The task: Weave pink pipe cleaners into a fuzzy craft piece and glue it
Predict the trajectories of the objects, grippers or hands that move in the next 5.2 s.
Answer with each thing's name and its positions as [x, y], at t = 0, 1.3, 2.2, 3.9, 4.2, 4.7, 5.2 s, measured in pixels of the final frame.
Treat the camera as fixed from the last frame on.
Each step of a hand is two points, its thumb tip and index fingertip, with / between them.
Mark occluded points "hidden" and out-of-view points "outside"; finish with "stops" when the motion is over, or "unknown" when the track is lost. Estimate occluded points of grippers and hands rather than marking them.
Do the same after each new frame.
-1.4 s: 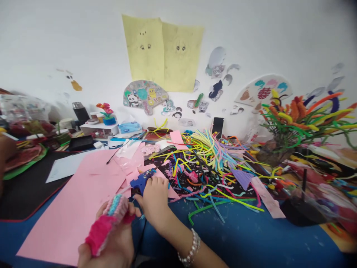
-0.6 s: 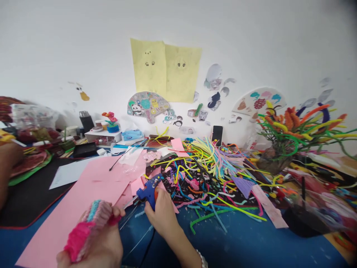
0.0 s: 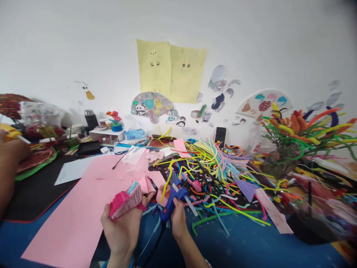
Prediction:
pink and blue woven pipe cleaner piece: [126, 201] [151, 219] [173, 227] [152, 203] [152, 202] [151, 204] [153, 206]
blue hot glue gun: [173, 196] [205, 226] [213, 230] [185, 230] [185, 229] [189, 228] hidden
yellow pipe cleaner: [167, 184] [217, 235] [224, 239] [200, 249] [198, 253] [199, 249] hidden
left hand: [107, 200]/[125, 199] [138, 224]/[149, 205] [160, 220]/[159, 223] [142, 215]/[149, 207] [142, 216]/[148, 207] [140, 216]/[147, 208] [141, 219]/[148, 210]
right hand: [175, 194]/[162, 192] [189, 232]/[186, 240] [184, 232]/[187, 248] [173, 229]/[177, 239] [170, 230]/[181, 241] [174, 231]/[178, 232] unknown

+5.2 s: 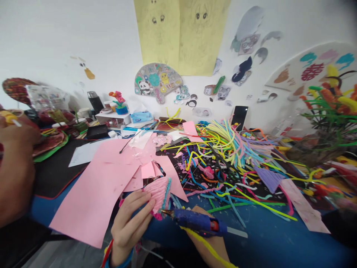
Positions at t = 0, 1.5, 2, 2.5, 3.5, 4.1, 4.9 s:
pink and blue woven pipe cleaner piece: [159, 195] [158, 203] [155, 201] [154, 201] [152, 198] [154, 203] [152, 204]
blue hot glue gun: hidden [201, 216] [201, 220] [201, 222] [199, 229] [202, 225] [204, 229]
yellow pipe cleaner: hidden [211, 242] [209, 245] [206, 247] [199, 252] [205, 250] [203, 253]
left hand: [147, 208]/[154, 202] [145, 214]/[151, 210] [142, 214]/[146, 210] [142, 215]/[145, 211] [142, 212]/[144, 209] [143, 220]/[148, 215] [142, 221]/[145, 216]

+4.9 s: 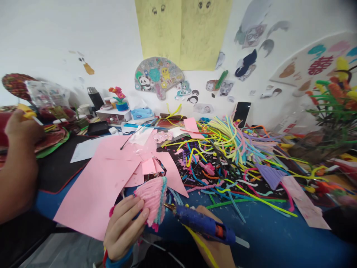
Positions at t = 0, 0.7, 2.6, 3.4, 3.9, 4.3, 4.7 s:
pink and blue woven pipe cleaner piece: [153, 199] [151, 197] hidden [124, 192] [190, 197] [210, 196] [213, 195]
blue hot glue gun: [204, 224] [200, 233] [168, 189] [168, 184] stops
yellow pipe cleaner: [203, 246] [197, 255] hidden hidden hidden hidden hidden
small magenta pipe cleaner ruffle: hidden hidden [157, 188] [161, 165] [231, 202] [240, 221] [227, 218]
right hand: [184, 221]/[196, 231] [182, 232]/[194, 240] [172, 201]/[169, 193] [166, 168]/[164, 166] [235, 204]/[234, 193] [248, 219]/[246, 217] [234, 218]/[239, 216]

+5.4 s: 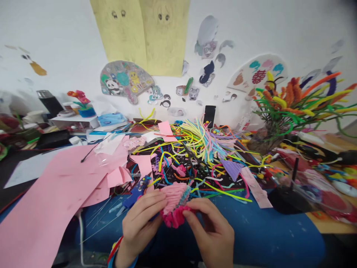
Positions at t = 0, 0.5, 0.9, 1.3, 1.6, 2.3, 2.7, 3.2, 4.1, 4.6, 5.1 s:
pink and blue woven pipe cleaner piece: [175, 199] [175, 199] [175, 199] [175, 200] [175, 201] [175, 209] [173, 210] [171, 212] [170, 217] [170, 215] [170, 212]
small magenta pipe cleaner ruffle: [178, 217] [178, 216] [182, 214] [182, 215] [182, 215] [181, 225] [179, 226] [176, 228] [174, 233] [175, 231] [176, 225]
left hand: [164, 209]/[168, 204] [164, 209]/[168, 204] [164, 209]/[167, 204] [163, 210]/[168, 205] [163, 211]/[168, 206] [160, 222]/[166, 215] [159, 227]/[165, 221] [155, 226]/[162, 223] [155, 228]/[158, 224] [156, 225]/[160, 223] [157, 227]/[163, 221]
right hand: [186, 211]/[186, 211] [187, 212]/[184, 212] [182, 226]/[177, 216] [182, 223]/[175, 216] [184, 224]/[175, 220] [184, 234]/[176, 235] [184, 240]/[175, 236] [181, 243]/[176, 238] [194, 228]/[190, 227] [194, 230]/[188, 230] [182, 251]/[170, 240]

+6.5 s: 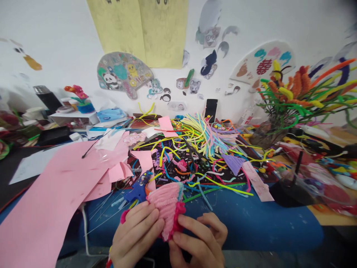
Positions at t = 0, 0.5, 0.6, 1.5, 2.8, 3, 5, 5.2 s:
pink and blue woven pipe cleaner piece: [166, 206] [174, 200] [176, 202] [188, 214] [187, 221] [186, 222] [186, 223] [183, 226]
small magenta pipe cleaner ruffle: [178, 216] [179, 210] [180, 209] [182, 224] [180, 232] [178, 228] [178, 242] [176, 243]
left hand: [146, 231]/[163, 223] [162, 213]/[165, 205] [166, 213]/[167, 204] [162, 226]/[167, 209] [166, 234]/[165, 216] [169, 250]/[169, 230] [160, 224]/[171, 205] [159, 218]/[173, 201]
right hand: [179, 228]/[176, 239] [188, 227]/[186, 226] [200, 226]/[205, 224] [195, 218]/[197, 210] [204, 228]/[198, 223] [202, 229]/[200, 223] [206, 236]/[205, 227] [200, 231]/[198, 218]

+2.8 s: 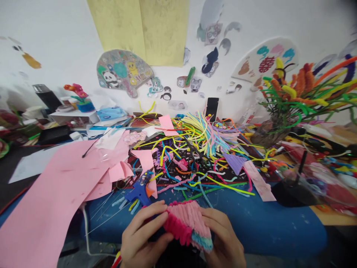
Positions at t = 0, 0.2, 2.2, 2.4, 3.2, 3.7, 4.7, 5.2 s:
pink and blue woven pipe cleaner piece: [189, 222] [188, 222] [187, 223] [184, 226] [189, 224] [190, 223] [190, 223] [199, 212]
small magenta pipe cleaner ruffle: [182, 232] [180, 229] [180, 242] [178, 244] [187, 239] [186, 238] [189, 238] [194, 226]
left hand: [168, 234]/[166, 216] [170, 251]/[170, 231] [161, 224]/[173, 205] [160, 218]/[174, 201] [176, 227]/[182, 218] [179, 219]/[178, 223] [177, 240]/[183, 224] [192, 236]/[189, 213]
right hand: [206, 229]/[200, 224] [204, 230]/[202, 224] [209, 237]/[206, 228] [202, 232]/[199, 218] [199, 219]/[197, 211] [201, 221]/[201, 211] [198, 219]/[192, 204] [206, 209]/[210, 195]

